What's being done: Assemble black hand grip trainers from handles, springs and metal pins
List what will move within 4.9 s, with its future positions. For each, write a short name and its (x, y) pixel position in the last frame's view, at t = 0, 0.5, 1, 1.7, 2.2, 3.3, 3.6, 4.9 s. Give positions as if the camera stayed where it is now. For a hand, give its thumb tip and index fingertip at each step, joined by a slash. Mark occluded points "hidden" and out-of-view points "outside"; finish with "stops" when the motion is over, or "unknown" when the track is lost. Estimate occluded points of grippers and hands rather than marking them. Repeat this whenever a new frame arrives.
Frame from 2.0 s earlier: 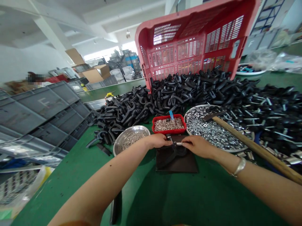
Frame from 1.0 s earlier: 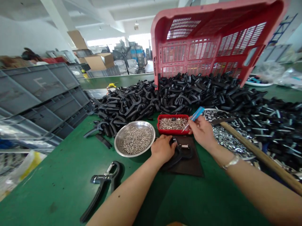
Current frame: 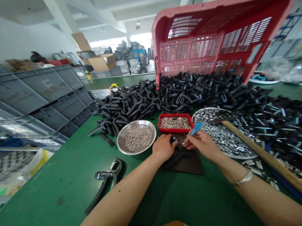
blue-handled pick tool: (195, 131) (178, 112) (177, 115) stops
left hand: (177, 141)/(171, 135) (144, 141)/(143, 139) (139, 137)/(138, 136) (144, 141)/(144, 141) (142, 138)/(142, 138) (153, 134)/(154, 135) (177, 143)/(176, 143) (177, 143)/(176, 143)
right hand: (186, 133)/(188, 133) (166, 123)/(170, 126) (146, 135)/(146, 135) (171, 132)/(169, 132) (192, 144)/(191, 144) (191, 142)/(190, 140) stops

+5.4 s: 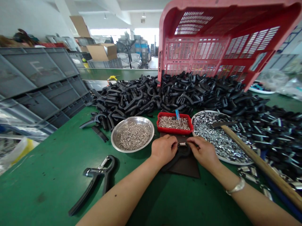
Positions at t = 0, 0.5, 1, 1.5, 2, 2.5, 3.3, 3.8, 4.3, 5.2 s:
black hand grip trainer: (179, 153) (180, 154) (180, 155) (178, 154) (173, 155) (174, 155) (179, 158) (181, 158) (181, 156) (183, 157)
wooden-handled hammer: (252, 154) (252, 154) (252, 154) (252, 154) (252, 154) (252, 154) (252, 154) (252, 154) (252, 154) (244, 181)
left hand: (176, 144)/(175, 144) (177, 144)/(176, 145) (179, 143)/(179, 143) (179, 142)/(177, 144) (170, 144)/(173, 142) (172, 145)/(176, 136) (182, 146)/(193, 135) (182, 153)/(193, 144) (176, 151)/(185, 143) (179, 167)/(181, 153)
right hand: (190, 143)/(187, 142) (192, 146)/(189, 149) (188, 144)/(183, 139) (186, 146)/(184, 148) (182, 148)/(181, 149) (185, 154)/(178, 152) (188, 162)/(181, 153) (188, 163)/(180, 154) (208, 159)/(203, 147) (262, 206)/(250, 179)

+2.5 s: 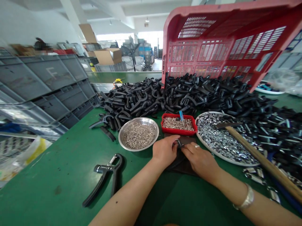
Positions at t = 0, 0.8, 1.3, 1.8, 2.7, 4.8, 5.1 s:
black hand grip trainer: (178, 154) (181, 157) (183, 157) (184, 155) (186, 156) (116, 166) (109, 173)
wooden-handled hammer: (257, 154) (257, 154) (257, 154) (257, 154) (239, 176) hidden (253, 149)
left hand: (176, 145)/(180, 136) (186, 146)/(197, 135) (186, 152)/(196, 144) (181, 150)/(189, 143) (183, 165)/(185, 152) (120, 182)/(111, 162) (110, 188)/(103, 160)
right hand: (189, 153)/(182, 152) (192, 161)/(185, 152) (192, 162)/(184, 153) (212, 159)/(206, 147) (267, 205)/(254, 177) unknown

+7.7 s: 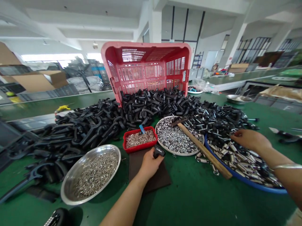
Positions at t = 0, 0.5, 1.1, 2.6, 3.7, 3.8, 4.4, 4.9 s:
black plastic grip handle: (159, 153) (177, 140) (179, 139) (155, 162) (154, 169) (154, 168) (153, 164) (156, 164)
steel coil spring: hidden hidden (213, 137) (164, 148) (160, 150) (161, 149) (154, 148) (155, 148)
left hand: (163, 154)/(162, 154) (175, 139)/(175, 138) (176, 139)/(178, 136) (159, 152)/(159, 151) (157, 151)/(159, 162) (157, 152)/(160, 163) (150, 148)/(157, 154) (152, 148)/(159, 154)
right hand: (230, 137)/(234, 138) (226, 134)/(229, 133) (210, 141)/(207, 138) (165, 145)/(163, 142) (160, 147)/(158, 147) (160, 148)/(159, 147) (178, 145)/(175, 146) (171, 145)/(170, 145)

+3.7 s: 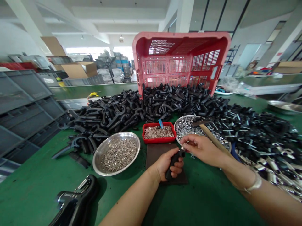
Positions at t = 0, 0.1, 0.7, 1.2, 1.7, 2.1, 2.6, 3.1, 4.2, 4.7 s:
black plastic grip handle: (173, 163) (173, 163) (172, 159) (174, 159) (173, 159) (174, 159) (172, 158) (166, 159) (165, 151) (165, 151)
steel coil spring: (183, 147) (184, 146) (174, 144) (175, 144) hidden hidden hidden (170, 139) hidden hidden
adjustment bolt with black knob: hidden hidden hidden hidden hidden (208, 114) (197, 128) (171, 153) (174, 142) (175, 143)
left hand: (177, 147)/(179, 158) (178, 148)/(180, 159) (170, 143)/(177, 150) (172, 143)/(179, 151) (172, 142)/(178, 147) (175, 144)/(178, 146) (171, 142)/(175, 146) (165, 150)/(173, 153) (171, 141)/(170, 143) (172, 140)/(169, 144)
right hand: (183, 144)/(181, 144) (183, 145)/(181, 144) (200, 146)/(196, 146) (193, 144)/(191, 144) (175, 149)/(177, 146) (206, 118)/(202, 116) (197, 129)/(195, 125) (179, 163)/(169, 156) (176, 141)/(177, 150) (175, 142)/(176, 146)

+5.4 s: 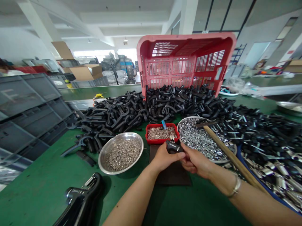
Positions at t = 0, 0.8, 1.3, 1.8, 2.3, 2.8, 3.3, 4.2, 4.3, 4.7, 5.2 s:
wooden-handled hammer: (231, 156) (232, 152) (230, 153) (231, 155) (232, 156) (234, 153) (234, 163) (228, 173) (227, 174) (227, 176) (227, 177)
black plastic grip handle: (172, 148) (166, 153) (163, 156) (163, 156) (168, 156) (169, 159) (168, 160) (168, 157) stops
steel coil spring: (174, 139) (179, 158) stops
adjustment bolt with black knob: (180, 149) (173, 165) stops
left hand: (183, 153)/(177, 149) (171, 153)/(165, 147) (162, 132)/(160, 132) (170, 149)/(170, 150) (171, 150)/(176, 142) (174, 151)/(184, 147) (174, 155)/(180, 152) (168, 145)/(167, 146) (170, 145)/(168, 147) (171, 153)/(172, 151) (175, 153)/(172, 153)
right hand: (182, 144)/(184, 164) (206, 145)/(210, 143) (219, 148)/(222, 148) (220, 148)/(221, 144) (219, 148)/(220, 143) (220, 144)/(220, 144) (224, 163)/(220, 154) (225, 183)/(218, 167) (225, 184)/(217, 167) (223, 186)/(217, 169) (223, 184)/(217, 170)

